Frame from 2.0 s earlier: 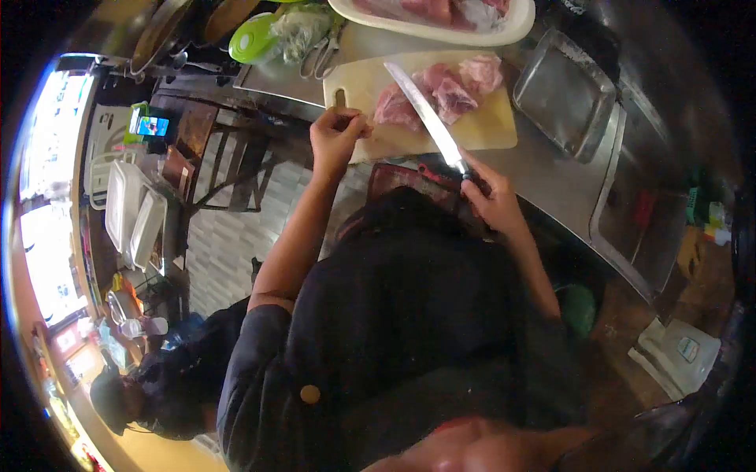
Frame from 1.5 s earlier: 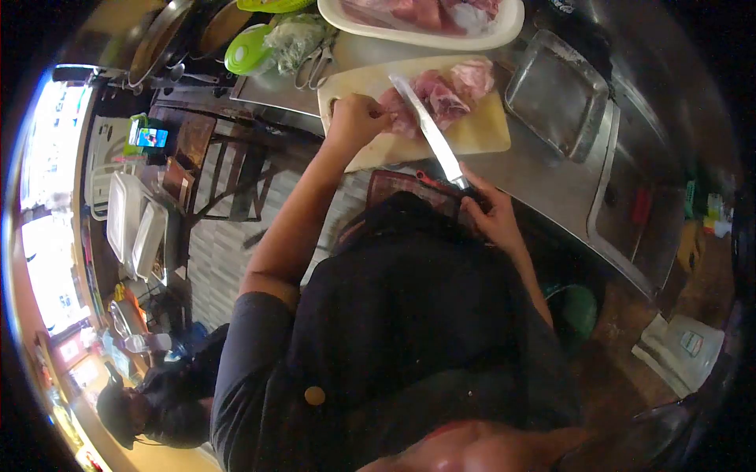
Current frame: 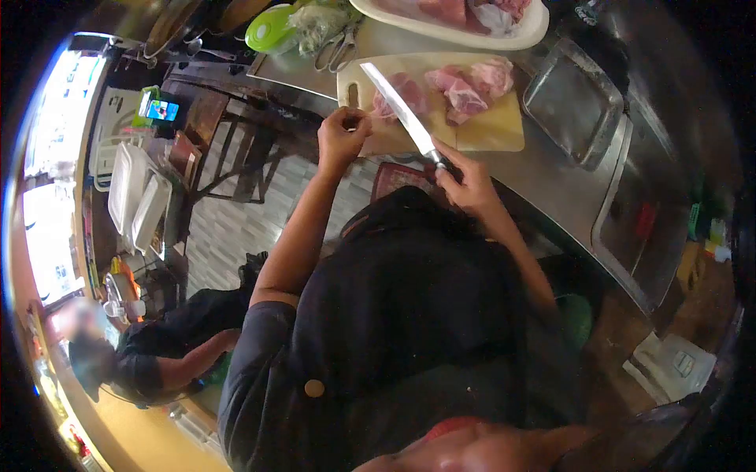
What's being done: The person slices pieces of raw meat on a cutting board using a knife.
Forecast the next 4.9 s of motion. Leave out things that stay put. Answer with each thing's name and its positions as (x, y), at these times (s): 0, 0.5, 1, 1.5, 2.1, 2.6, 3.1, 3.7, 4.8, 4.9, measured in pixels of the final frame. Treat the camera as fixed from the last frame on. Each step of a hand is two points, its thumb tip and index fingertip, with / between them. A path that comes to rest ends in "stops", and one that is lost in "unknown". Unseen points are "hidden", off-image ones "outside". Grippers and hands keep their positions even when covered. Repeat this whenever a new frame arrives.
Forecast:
long knife with black handle: (410, 122) (429, 136) (416, 149) (403, 143) (430, 136) (487, 123) (552, 160) (539, 152) (467, 135) (468, 131)
chunk of raw meat: (402, 96) (400, 97) (400, 95) (400, 95) (400, 95) (400, 95) (400, 95) (388, 95) (413, 103) (419, 109)
left hand: (368, 120)/(364, 117) (386, 113)/(378, 111) (378, 119)/(372, 121) (370, 128)/(369, 124) (395, 115)/(383, 119) (450, 109)/(442, 91) (504, 85)/(502, 78) (438, 109)/(442, 94) (417, 96)/(418, 89) (419, 97)/(416, 93)
right hand: (440, 174)/(433, 144) (463, 198)/(459, 163) (457, 206)/(446, 169) (444, 195)/(431, 161) (465, 197)/(457, 162) (504, 200)/(509, 164) (532, 234)/(546, 208) (528, 222)/(541, 192) (482, 203)/(487, 169) (483, 202)/(488, 169)

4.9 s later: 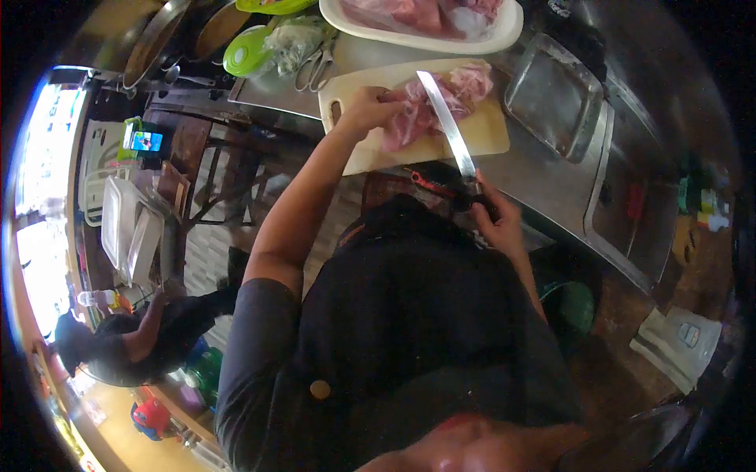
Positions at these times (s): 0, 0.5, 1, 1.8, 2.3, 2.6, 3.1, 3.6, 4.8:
long knife with black handle: (455, 139) (424, 153) (404, 145) (395, 143) (409, 160) (384, 138) (381, 139) (384, 149) (393, 155)
chunk of raw meat: (404, 122) (400, 109) (404, 105) (401, 107) stops
left hand: (403, 109)/(399, 105) (354, 124)/(353, 118) (368, 135)/(375, 125) (365, 131)/(367, 125) (364, 133)/(367, 128) (364, 135)/(367, 128) (362, 134)/(364, 127) (363, 133)/(363, 128) (361, 127)/(339, 106)
right hand: (475, 208)/(478, 175) (456, 211)/(449, 177) (435, 196)/(427, 165) (424, 180)/(414, 152) (443, 207)/(434, 179) (412, 181)/(402, 153) (408, 175)/(398, 148) (417, 190)/(406, 161) (433, 199)/(420, 169)

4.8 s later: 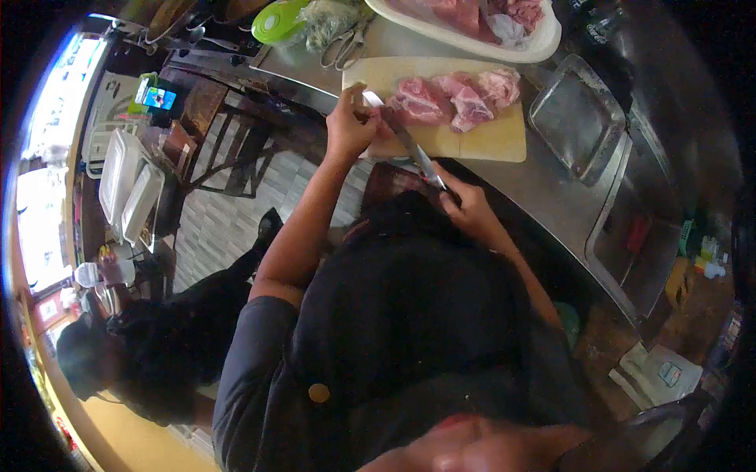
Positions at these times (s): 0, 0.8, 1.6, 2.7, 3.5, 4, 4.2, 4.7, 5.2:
long knife with black handle: (411, 145) (428, 147) (399, 148) (515, 156) (472, 142) (426, 137) (409, 110) (426, 156) (415, 143)
small slice of raw meat: (383, 123) (382, 124) (384, 117) outside hidden hidden hidden hidden hidden
left hand: (383, 112)/(363, 88) (376, 123)/(366, 115) (388, 126)/(387, 114) (533, 1)/outside (409, 114)/(407, 103) (394, 114)/(394, 107) (394, 113)/(393, 107) (392, 115)/(392, 107) (389, 116)/(392, 108)
right hand: (444, 196)/(435, 163) (458, 197)/(450, 164) (432, 197)/(423, 164) (510, 228)/(524, 200) (491, 211)/(495, 177) (451, 199)/(451, 160) (429, 162)/(427, 133) (445, 211)/(446, 178) (434, 189)/(434, 159)

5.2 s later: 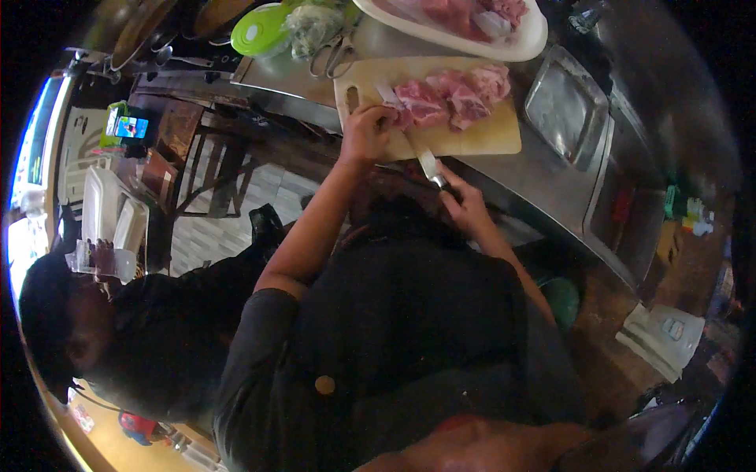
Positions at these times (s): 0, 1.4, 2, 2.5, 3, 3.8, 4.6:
long knife with black handle: (419, 147) (402, 128) (440, 143) (428, 147) (442, 145) (411, 133) (462, 174)
small slice of raw meat: hidden (386, 112) (385, 111) (385, 111) (408, 122) stops
left hand: (391, 123)/(394, 114) (387, 108)/(374, 83) (414, 94)/(413, 75) (377, 119)/(377, 107) (403, 136)/(407, 129) (398, 132)/(403, 130) (396, 130)/(394, 122)
right hand: (443, 191)/(441, 162) (427, 177)/(423, 148) (461, 184)/(456, 153) (458, 209)/(454, 175) (471, 212)/(470, 179) (436, 185)/(432, 155) (493, 240)/(491, 202)

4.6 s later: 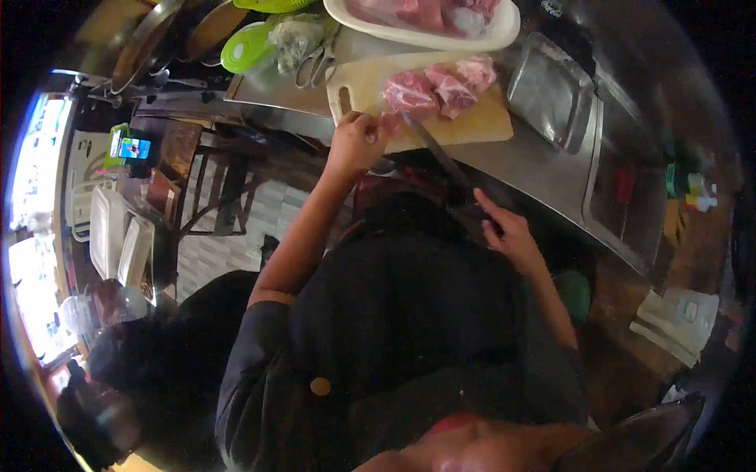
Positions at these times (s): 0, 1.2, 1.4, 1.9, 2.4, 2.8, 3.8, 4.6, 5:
long knife with black handle: (448, 165) (485, 124) (488, 128) (520, 130) (484, 129) (476, 122) (425, 132) (396, 113) (408, 129)
chunk of raw meat: (410, 94) (410, 94) (410, 94) (410, 94) (412, 93) (410, 85) (394, 97) (400, 96) (400, 95)
small slice of raw meat: (390, 124) (378, 114) (398, 107) outside hidden hidden hidden hidden hidden
left hand: (379, 130)/(377, 122) (379, 114)/(386, 98) (388, 105)/(396, 94) outside (420, 107)/(420, 97) (407, 97)/(411, 80) (382, 117)/(378, 109) stops
right hand: (486, 229)/(479, 191) (518, 189)/(516, 154) (519, 190)/(516, 157) (539, 192)/(540, 163) (514, 189)/(514, 156) (507, 187)/(504, 156) (470, 185)/(459, 153) (435, 160)/(422, 125) (445, 179)/(433, 142)

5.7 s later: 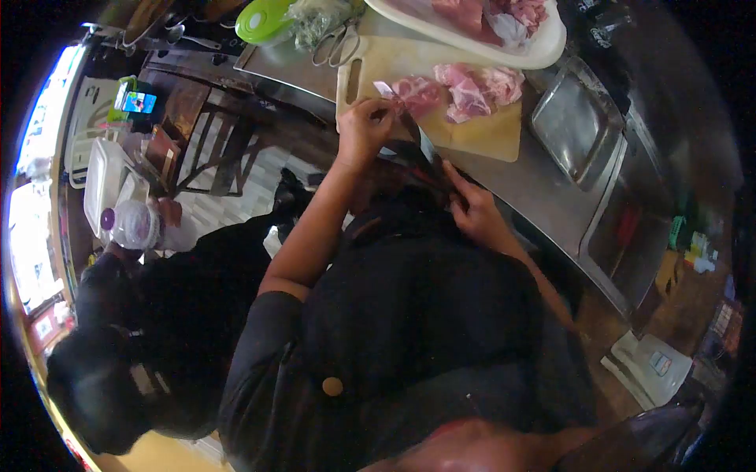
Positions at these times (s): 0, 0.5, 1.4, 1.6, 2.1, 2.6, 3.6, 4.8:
long knife with black handle: (419, 139) (410, 135) (446, 166) (443, 159) (445, 156) (427, 155) (415, 145) (525, 152)
small slice of raw meat: hidden hidden (377, 123) (373, 120) (397, 121) (379, 126) (380, 126) outside
left hand: (395, 111)/(392, 104) (395, 113)/(391, 104) (375, 114)/(360, 99) (377, 112)/(368, 97) (399, 120)/(392, 110) (368, 123)/(359, 103) (371, 111)/(358, 92) (527, 3)/outside
right hand: (455, 199)/(448, 161) (445, 190)/(434, 154) (482, 224)/(476, 190) (481, 220)/(470, 184) (476, 200)/(468, 169) (477, 215)/(462, 183) (464, 192)/(449, 161) (530, 220)/(538, 193)

